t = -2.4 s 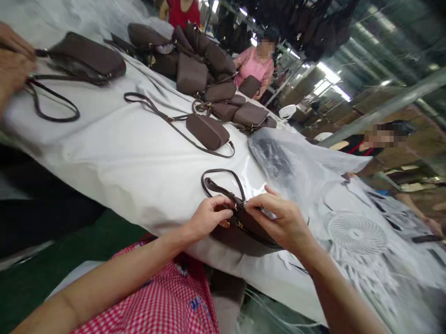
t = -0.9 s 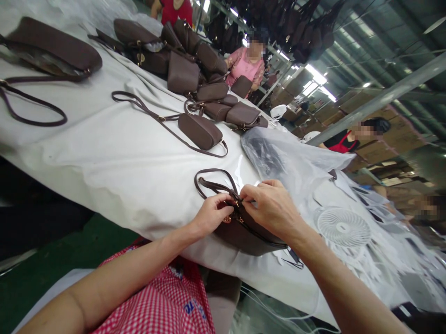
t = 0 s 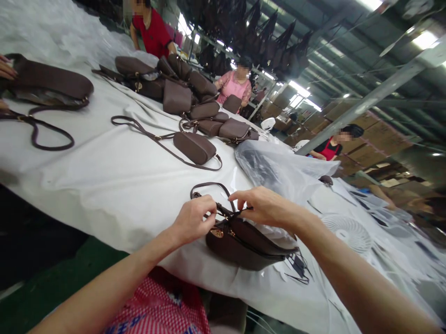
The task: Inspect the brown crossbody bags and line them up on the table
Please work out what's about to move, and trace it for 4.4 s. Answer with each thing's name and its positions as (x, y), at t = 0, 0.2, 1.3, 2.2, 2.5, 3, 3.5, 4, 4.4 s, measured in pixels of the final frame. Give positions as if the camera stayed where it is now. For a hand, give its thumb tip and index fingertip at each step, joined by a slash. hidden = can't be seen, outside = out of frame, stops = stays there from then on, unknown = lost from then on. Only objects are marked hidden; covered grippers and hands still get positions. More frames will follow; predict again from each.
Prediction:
brown crossbody bag: (247, 245) (240, 240) (236, 238) (235, 235) (234, 232) (236, 231) (235, 236) (236, 236) (238, 230)
black hang tag with gold lettering: hidden hidden hidden hidden hidden hidden hidden (213, 206) (230, 170)
left hand: (212, 214)/(215, 221) (205, 199)/(208, 206) (215, 196)/(212, 199) (207, 196)/(209, 202) (206, 194)/(207, 200) (204, 201)/(201, 206) (206, 225)/(209, 224) (206, 220)/(209, 228) (202, 217)/(204, 221)
right hand: (245, 211)/(227, 204) (228, 205)/(220, 204) (217, 198)/(218, 204) (212, 219)/(210, 221) (210, 220)/(206, 224) unknown

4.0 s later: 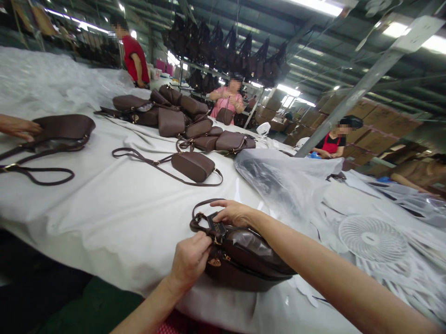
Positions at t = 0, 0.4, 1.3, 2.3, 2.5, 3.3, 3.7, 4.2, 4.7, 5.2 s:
brown crossbody bag: (247, 260) (243, 256) (232, 267) (228, 268) (234, 271) (239, 271) (271, 289) (260, 280) (264, 277) (256, 260)
black hang tag with gold lettering: (218, 228) (225, 191) (200, 221) (193, 229) (162, 239) (193, 265) stops
left hand: (211, 246)/(215, 255) (204, 246)/(206, 250) (193, 224)/(200, 225) (192, 221)/(191, 232) (144, 230)/(144, 241) unknown
right hand: (213, 223)/(208, 208) (221, 189)/(220, 186) (207, 223)/(204, 223) (197, 228)/(198, 225) (219, 259)/(215, 234) (225, 246)/(222, 241) (261, 208)/(251, 181) (362, 208)/(351, 212) (382, 194)/(375, 200) (329, 243)/(297, 226)

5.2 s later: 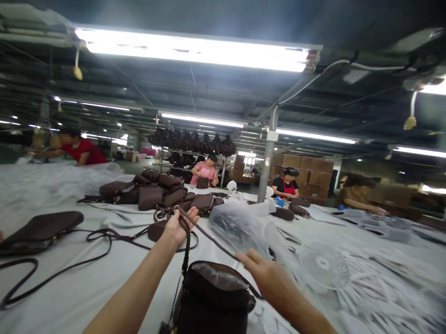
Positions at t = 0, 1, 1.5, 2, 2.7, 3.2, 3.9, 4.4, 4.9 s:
brown crossbody bag: (213, 300) (208, 299) (208, 305) (210, 305) (213, 299) (217, 292) (220, 288) (221, 285) (221, 280)
left hand: (182, 210)/(187, 212) (201, 215)/(200, 222) (181, 207)/(177, 215) (224, 244)/(223, 237) (226, 256)/(223, 253) (221, 253)/(218, 250) (217, 250)/(210, 252) stops
right hand: (256, 264)/(238, 257) (231, 227)/(225, 225) (241, 241)/(238, 245) (224, 232)/(229, 236) (233, 240)/(221, 224) (240, 241)/(235, 236) (283, 313)/(286, 307) unknown

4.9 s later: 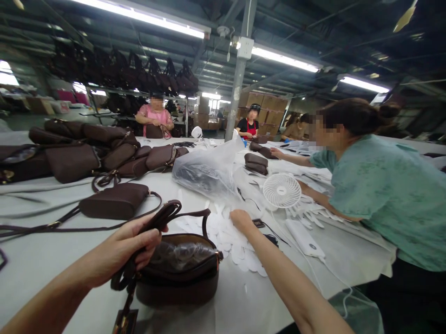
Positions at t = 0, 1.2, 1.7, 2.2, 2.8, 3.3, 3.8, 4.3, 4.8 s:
brown crossbody bag: (178, 271) (150, 326) (151, 322) (160, 314) (156, 320) (155, 322) (159, 324) (165, 313) (167, 312)
white paper strip: hidden (176, 290) (187, 276) (183, 267) (179, 257) (171, 270) (181, 237) (185, 246) (186, 243)

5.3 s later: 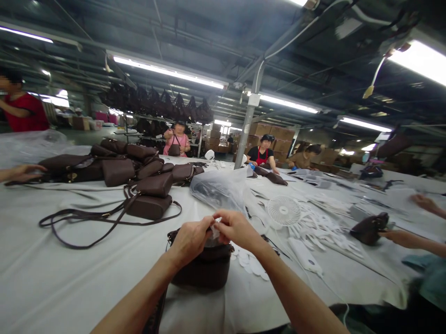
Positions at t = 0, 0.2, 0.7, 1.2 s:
white paper strip: (214, 229) (210, 228) (214, 209) (214, 219)
left hand: (208, 231)/(213, 225) (205, 226)/(210, 221) (210, 220)/(207, 226) (213, 216)/(209, 232)
right hand: (214, 225)/(210, 224) (215, 221)/(211, 226) (221, 196)/(218, 198) (208, 203)/(210, 205)

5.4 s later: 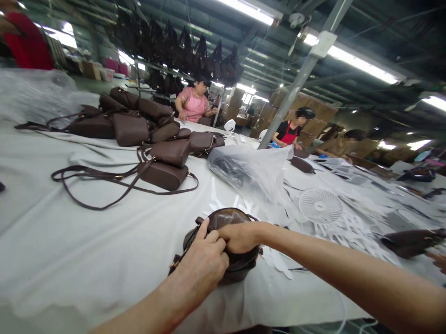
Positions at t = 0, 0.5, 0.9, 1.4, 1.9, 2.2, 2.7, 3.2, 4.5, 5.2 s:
brown crossbody bag: (226, 252) (225, 254) (221, 249) (214, 249) (221, 253) (226, 250) (225, 254) (221, 251) (230, 284) (229, 308)
left hand: (221, 254)/(221, 266) (224, 256)/(221, 267) (205, 232)/(218, 236) (190, 222)/(203, 226) (216, 255)/(215, 243) (222, 263)/(210, 257) (220, 226)/(225, 219) (228, 221)/(229, 218) (207, 248)/(218, 252) (247, 282)/(241, 283)
right hand: (220, 252)/(215, 253) (219, 244)/(215, 251) (213, 246)/(209, 250) (218, 253)/(208, 263) unknown

